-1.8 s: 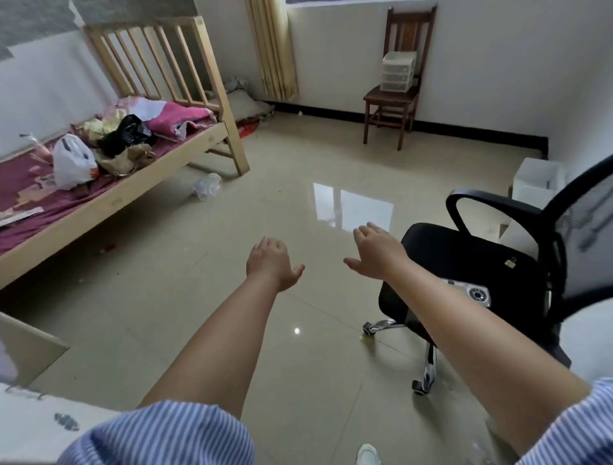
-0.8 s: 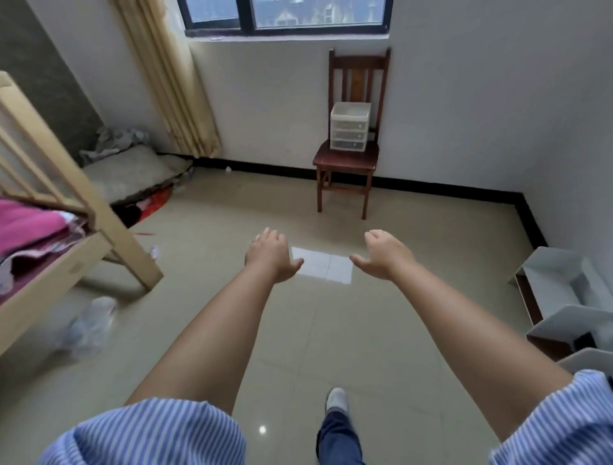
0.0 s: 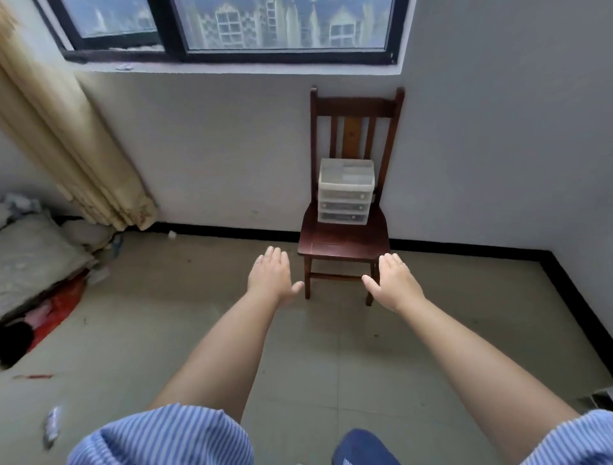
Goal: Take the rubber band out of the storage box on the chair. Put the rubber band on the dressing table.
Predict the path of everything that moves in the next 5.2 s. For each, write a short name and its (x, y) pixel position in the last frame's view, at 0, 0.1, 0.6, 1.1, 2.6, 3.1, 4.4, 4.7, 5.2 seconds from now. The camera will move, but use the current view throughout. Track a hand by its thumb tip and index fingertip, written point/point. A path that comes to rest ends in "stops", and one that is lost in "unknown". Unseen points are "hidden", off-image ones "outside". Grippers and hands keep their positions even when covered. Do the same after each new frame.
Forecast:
yellow rubber band: hidden hidden hidden hidden (347, 205) hidden (457, 211) (458, 371) hidden
left hand: (302, 278)/(281, 246) (306, 246)/(290, 219) (325, 177)/(317, 165) (319, 187)/(324, 183) (335, 199)/(335, 201) (326, 201)/(328, 202) (457, 187)/(458, 194) (506, 322)/(504, 338) unknown
right hand: (365, 276)/(382, 260) (367, 247)/(384, 237) (356, 190)/(363, 192) (344, 194)/(344, 191) (352, 202)/(350, 202) (345, 223)/(348, 227) (462, 208)/(460, 215) (474, 370)/(477, 380) unknown

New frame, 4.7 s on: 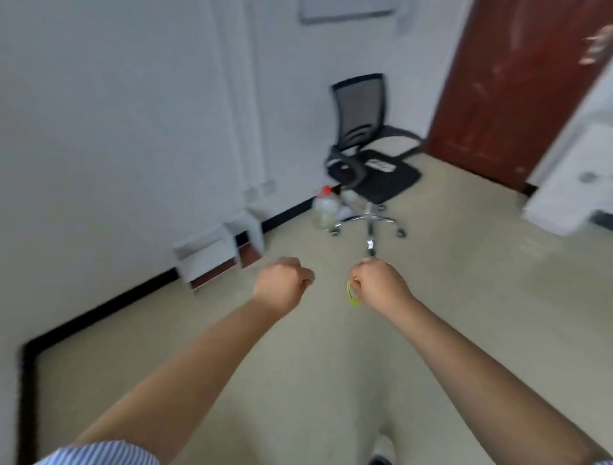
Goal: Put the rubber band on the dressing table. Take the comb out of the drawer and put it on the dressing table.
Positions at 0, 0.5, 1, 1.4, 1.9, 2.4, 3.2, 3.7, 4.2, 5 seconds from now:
yellow rubber band: (352, 293) outside outside outside outside outside outside stops
left hand: (307, 272)/(313, 274) (595, 187)/(589, 194) outside outside outside outside outside outside outside outside
right hand: (357, 278)/(354, 279) outside outside outside outside outside outside outside outside outside

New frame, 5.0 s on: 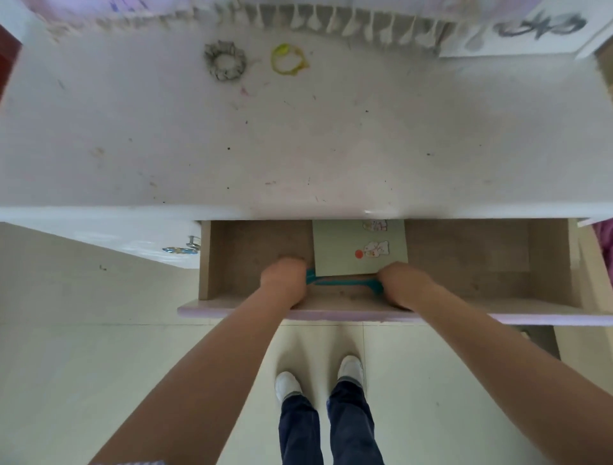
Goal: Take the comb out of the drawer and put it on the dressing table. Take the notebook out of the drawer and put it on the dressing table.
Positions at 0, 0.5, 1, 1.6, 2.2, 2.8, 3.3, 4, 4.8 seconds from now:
teal wide-tooth comb: (309, 276) (310, 270) (262, 281) (61, 135) (60, 117) (105, 122) stops
teal tail comb: (359, 283) (355, 285) (373, 263) (175, 141) (160, 126) (173, 130) stops
light green notebook: (359, 244) (359, 244) (359, 244) (359, 244) (359, 244) (372, 249) (396, 276) (428, 131) (436, 129)
left hand: (298, 279)/(299, 273) (296, 274)/(298, 261) (235, 302)/(234, 285) (68, 173)/(64, 168) (112, 163)/(111, 142) (349, 273)/(341, 268) (355, 282)/(343, 288) (395, 158)/(368, 159) (370, 284)/(334, 217)
right hand: (387, 284)/(385, 287) (381, 279)/(378, 281) (368, 273)/(368, 288) (171, 144)/(173, 130) (163, 129)/(173, 112) (398, 258)/(409, 237) (412, 279)/(427, 286) (448, 165)/(468, 137) (467, 309)/(464, 230)

